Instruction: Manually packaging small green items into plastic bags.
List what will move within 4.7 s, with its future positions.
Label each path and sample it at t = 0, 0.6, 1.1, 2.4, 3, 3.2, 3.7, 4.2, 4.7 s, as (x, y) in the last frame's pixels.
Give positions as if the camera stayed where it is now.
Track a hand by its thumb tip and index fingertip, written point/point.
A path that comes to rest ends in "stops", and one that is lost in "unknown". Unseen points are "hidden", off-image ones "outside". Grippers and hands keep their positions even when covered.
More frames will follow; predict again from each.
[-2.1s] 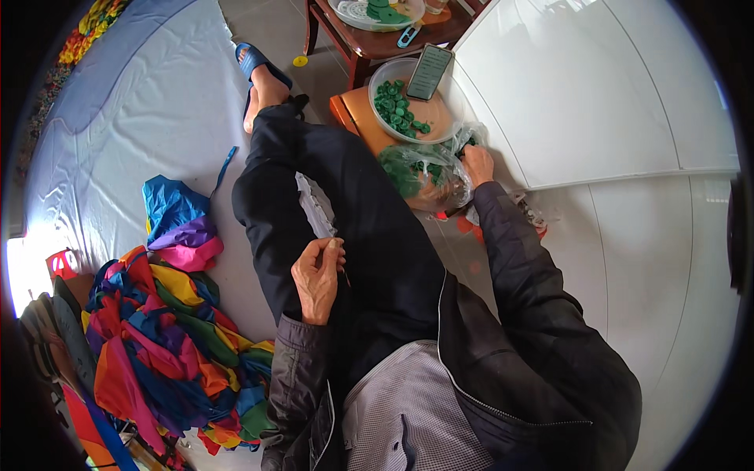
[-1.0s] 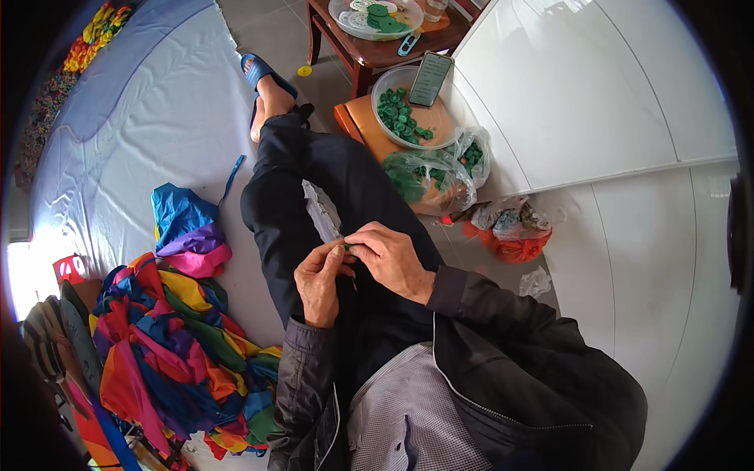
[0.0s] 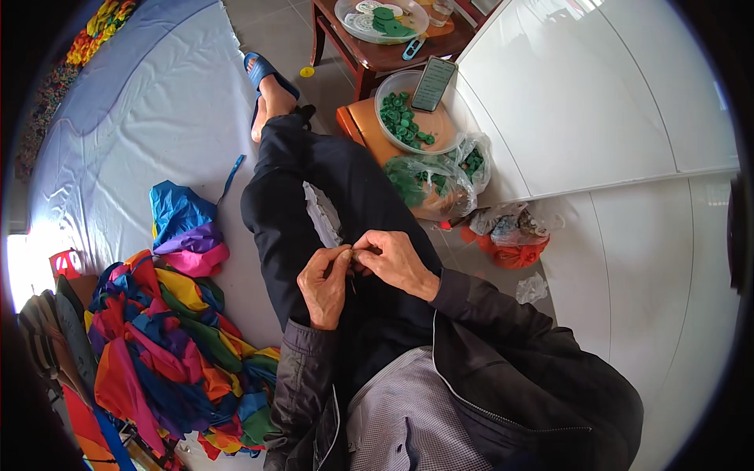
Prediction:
right hand: (359, 252)/(357, 250) (356, 251)/(356, 251) (357, 248)/(357, 246) (347, 249)/(349, 245) (348, 247)/(349, 236) (349, 245)/(349, 235) (354, 241)/(351, 236) stops

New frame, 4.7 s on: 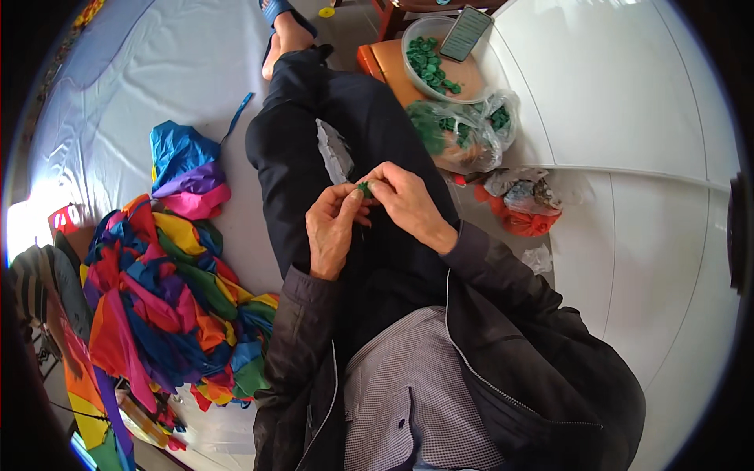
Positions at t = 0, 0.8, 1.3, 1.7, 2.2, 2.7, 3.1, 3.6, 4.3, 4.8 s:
small green plastic cap: hidden hidden hidden hidden hidden (462, 134) (374, 177) (361, 193) (382, 175) (364, 195)
right hand: (376, 180)/(370, 182) (440, 159)/(434, 152) (454, 143)/(452, 134) (447, 141)/(447, 134) (455, 138)/(458, 133) (467, 133)/(467, 127) (375, 179)/(370, 173) (361, 188)/(361, 190) (385, 175)/(387, 168) (372, 194)/(374, 191)

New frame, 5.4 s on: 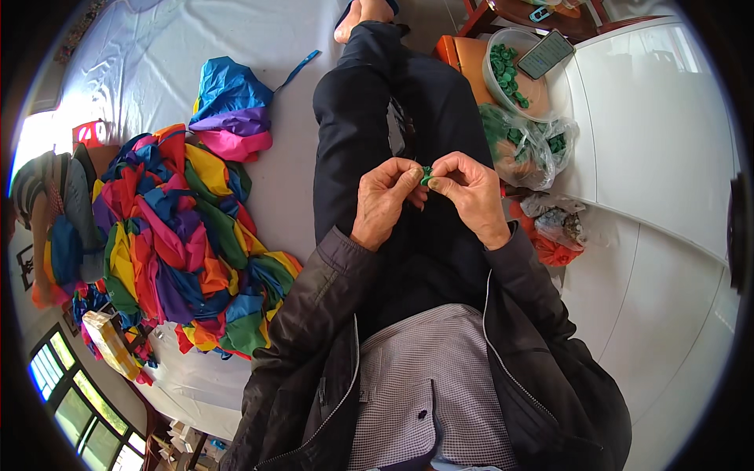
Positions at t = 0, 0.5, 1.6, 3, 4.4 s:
right hand: (433, 179)/(436, 177) (433, 180)/(437, 180) (432, 181)/(437, 180) (427, 174)/(425, 174) (426, 171)/(421, 171)

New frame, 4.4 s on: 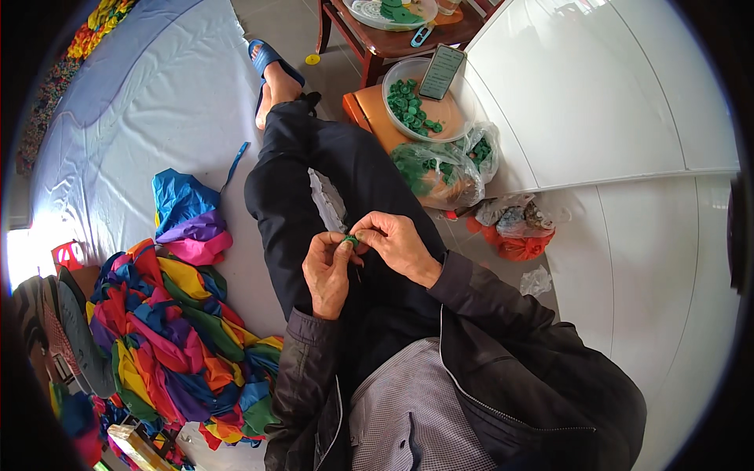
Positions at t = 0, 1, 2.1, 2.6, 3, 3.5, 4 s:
right hand: (358, 232)/(355, 234) (360, 237)/(361, 234) (358, 232)/(353, 231) (356, 233)/(353, 232) (358, 234)/(354, 232) (359, 235)/(353, 232) (425, 156)/(422, 156)

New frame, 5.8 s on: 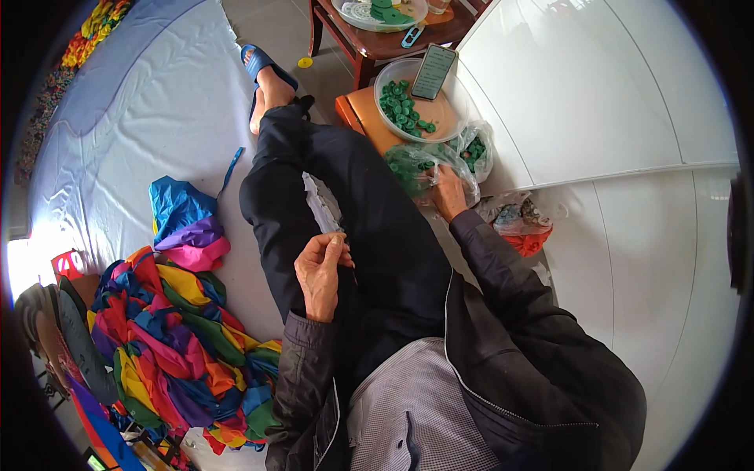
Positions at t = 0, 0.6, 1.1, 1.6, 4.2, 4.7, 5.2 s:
green plastic notched hub: hidden hidden hidden hidden hidden (478, 150) (413, 181)
left hand: (337, 237)/(344, 236) (345, 241)/(350, 235) (354, 249)/(352, 232) (357, 248)/(353, 244) unknown
right hand: (431, 184)/(429, 171) (439, 176)/(438, 171) (361, 237)/(358, 232) (370, 236)/(365, 231) (457, 156)/(462, 154) (478, 150)/(481, 147) (416, 186)/(413, 184)

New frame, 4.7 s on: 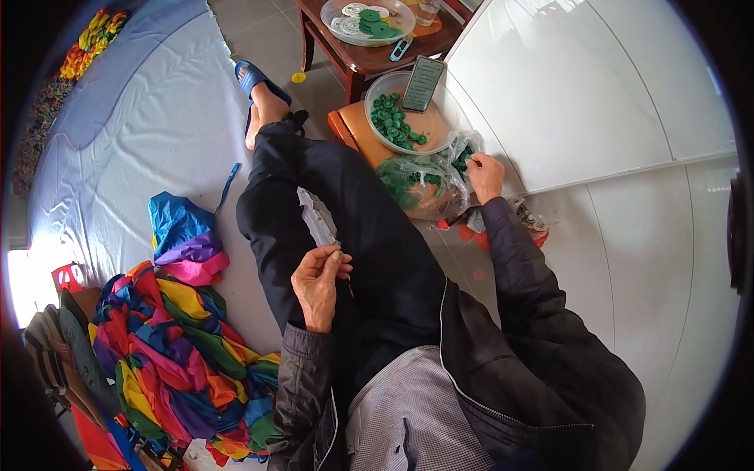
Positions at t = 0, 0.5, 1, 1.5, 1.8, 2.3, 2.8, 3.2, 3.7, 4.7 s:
green plastic notched hub: (468, 159) (401, 194) (348, 246) (354, 247) (345, 253) (342, 250) (340, 251) (344, 251) (340, 249) (341, 245)
right hand: (468, 159)/(471, 156) (405, 199)/(402, 197) (352, 244)/(353, 240) (355, 246)/(358, 241) (351, 248)/(349, 245) (346, 250)/(345, 244) (346, 251)/(346, 249) (348, 250)/(344, 244) (349, 250)/(352, 246) (350, 241)/(354, 239)

